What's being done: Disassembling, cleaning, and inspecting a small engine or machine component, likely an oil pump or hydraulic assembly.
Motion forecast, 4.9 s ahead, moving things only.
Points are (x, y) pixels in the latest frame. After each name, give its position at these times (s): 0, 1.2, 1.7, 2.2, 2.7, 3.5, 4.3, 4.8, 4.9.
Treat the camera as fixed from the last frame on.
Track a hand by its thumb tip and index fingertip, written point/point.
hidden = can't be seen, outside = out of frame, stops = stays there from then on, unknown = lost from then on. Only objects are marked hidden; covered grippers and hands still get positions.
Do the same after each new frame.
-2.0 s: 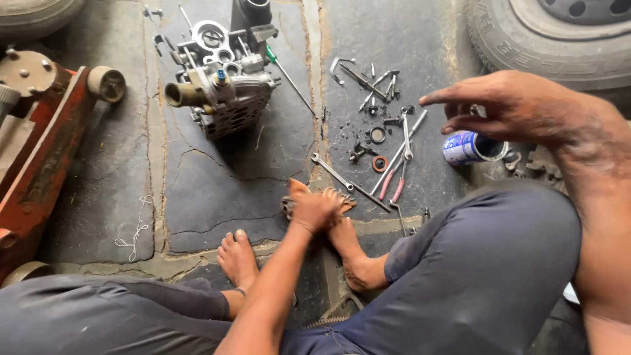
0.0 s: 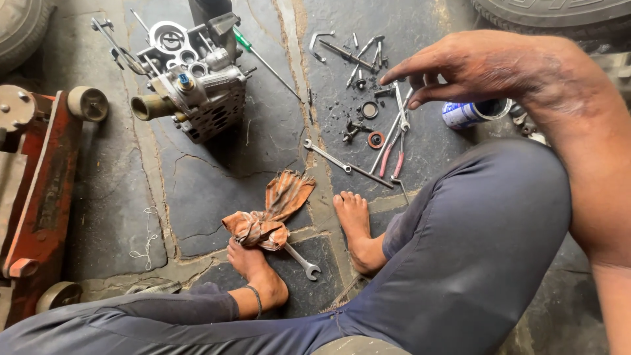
orange stained rag: (269, 217) (288, 198) (266, 206) (178, 201) (216, 237) (189, 211) (234, 243) (220, 238) (212, 237)
orange-brown ring oil seal: (376, 140) (383, 134) (336, 126) (243, 188) hidden hidden (196, 216) (207, 215) (202, 216)
left hand: outside/(223, 332) (290, 217)/(284, 212) (263, 177)/(269, 188) (102, 198)/(124, 180) (240, 240)/(196, 216) (150, 205)/(133, 193) (226, 217)/(191, 176) (216, 224)/(208, 209) (220, 223)/(209, 210)
right hand: (411, 111)/(384, 84) (381, 148)/(386, 128) (347, 120)/(331, 118) (267, 178)/(230, 156) (210, 217)/(196, 209) (211, 223)/(188, 217) (223, 222)/(215, 202) (226, 197)/(214, 186) (224, 206)/(207, 182)

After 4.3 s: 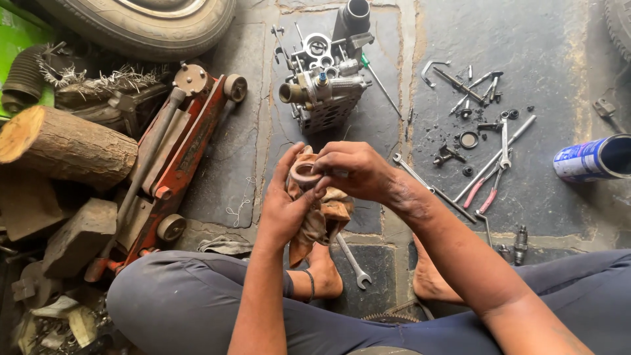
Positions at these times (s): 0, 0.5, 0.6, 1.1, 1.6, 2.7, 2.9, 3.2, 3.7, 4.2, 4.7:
orange stained rag: (319, 209) (316, 196) (310, 194) (316, 191) (316, 190) (318, 199) (322, 207) (319, 214) (312, 222) (316, 219) (325, 217)
orange-brown ring oil seal: (307, 172) (319, 170) (317, 169) (319, 177) (315, 177) (312, 181) (315, 181) (307, 178) (296, 187) (300, 180) (322, 192)
left hand: (321, 185)/(303, 147) (316, 184)/(314, 171) (318, 185)/(314, 172) (314, 185)/(312, 173) (314, 183)/(312, 171) (322, 188)/(318, 175) (321, 188)/(318, 176) (309, 187)/(312, 179) (297, 186)/(299, 194) (301, 189)/(306, 183) (319, 205)/(325, 195)
right hand: (318, 188)/(317, 169) (326, 169)/(320, 157) (325, 172)/(318, 151) (329, 167)/(324, 162) (323, 174)/(326, 166) (320, 180)/(310, 166) (318, 182)/(310, 168) (313, 187)/(308, 168) (300, 196)/(298, 180) (306, 190)/(297, 171) (326, 186)/(319, 178)

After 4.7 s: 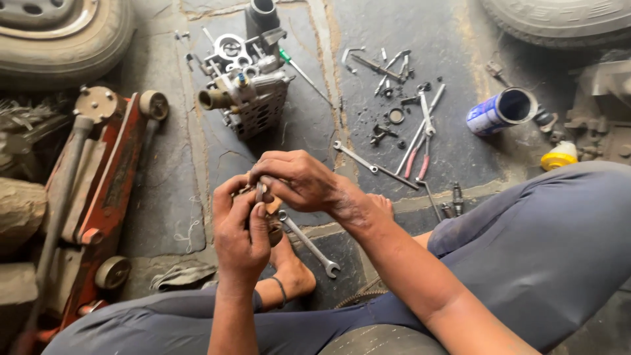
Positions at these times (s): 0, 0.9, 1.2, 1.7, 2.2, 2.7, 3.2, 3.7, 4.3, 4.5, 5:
orange-brown ring oil seal: (259, 190) (253, 194) (258, 194) (250, 196) (249, 192) (247, 193) (247, 196) (247, 198) (243, 196) (246, 196) (248, 195)
left hand: (259, 204)/(263, 192) (257, 202)/(260, 192) (260, 204)/(262, 191) (254, 204)/(254, 194) (252, 195)/(252, 190) (253, 195)/(252, 192) (252, 197)/(252, 197) (249, 197)/(254, 201) (246, 198)/(248, 199) (246, 198)/(252, 199) (249, 190)/(253, 201)
right hand: (262, 184)/(254, 177) (260, 195)/(248, 184) (264, 189)/(254, 181) (260, 202)/(242, 184) (253, 202)/(242, 186) (255, 199)/(242, 184) (253, 203)/(239, 187) (255, 206)/(243, 193) (251, 207)/(238, 194) (251, 205)/(239, 192) (252, 202)/(244, 192)

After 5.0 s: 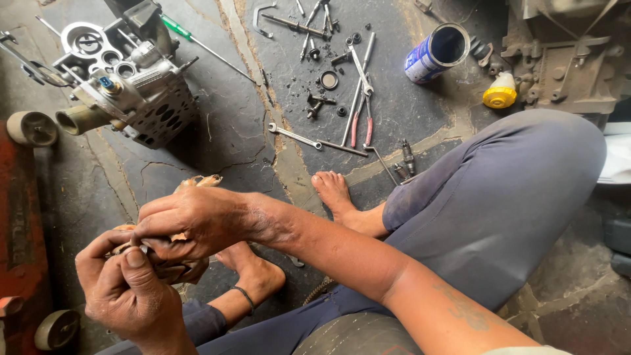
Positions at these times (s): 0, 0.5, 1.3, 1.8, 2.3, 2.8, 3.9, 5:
orange stained rag: (173, 264) (175, 262) (198, 265) (154, 238) (153, 259) (193, 264) (172, 210) (185, 220)
orange-brown ring oil seal: (141, 248) (139, 247) (153, 254) (171, 216) (108, 260) hidden hidden hidden
left hand: (130, 249)/(154, 249) (131, 250)/(156, 251) (71, 250)/(138, 251) (166, 228)/(145, 211) (74, 265)/(126, 238) (94, 242)/(148, 227) (156, 193)/(136, 207) (202, 188)/(184, 189)
right hand: (150, 253)/(137, 243) (154, 250)/(136, 243) (148, 251)/(125, 247) (165, 222)/(159, 209) (139, 270)/(107, 254) (151, 253)/(142, 243) (317, 155)/(321, 149) (307, 168)/(312, 164)

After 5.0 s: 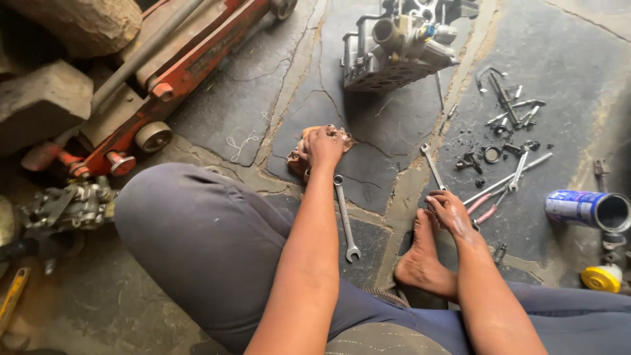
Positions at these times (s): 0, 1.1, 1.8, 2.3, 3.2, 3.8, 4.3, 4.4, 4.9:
orange stained rag: (315, 150) (329, 134) stops
aluminium engine cylinder head: (404, 44) (404, 44) (402, 18) outside (426, 40) (413, 81) (399, 87) (400, 80) (399, 68)
left hand: (347, 140)/(331, 128) (303, 15)/(303, 20) outside outside outside/(385, 15) (420, 24)/(396, 37) (413, 36)/(388, 38) (404, 44)/(380, 40) (318, 108)/(302, 95)
right hand: (428, 197)/(429, 197) (395, 186)/(395, 182) (420, 64)/(424, 49) (445, 58)/(436, 45) (465, 13)/(436, 28) (406, 48)/(394, 48) (403, 53)/(396, 56) (420, 49)/(409, 57) (438, 130)/(427, 129)

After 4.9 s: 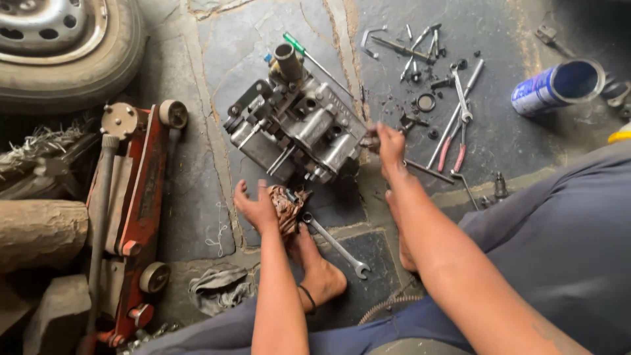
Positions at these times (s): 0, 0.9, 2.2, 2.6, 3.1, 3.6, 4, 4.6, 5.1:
orange stained rag: (286, 207) (360, 144) (349, 169) (363, 139) (338, 127) (353, 153) (351, 147) (362, 172) (346, 154)
left hand: (261, 188)/(243, 186) (365, 164)/(358, 155) (323, 144)/(307, 134) (321, 145)/(298, 131) (325, 148)/(303, 129) (324, 152)/(302, 133) stops
right hand: (376, 128)/(367, 132) (377, 151)/(369, 148) (356, 152)/(352, 127) (385, 115)/(390, 110) (339, 159)/(339, 123) (348, 165)/(347, 128) (346, 184)/(339, 131) (385, 145)/(382, 144) (373, 136)/(347, 104)

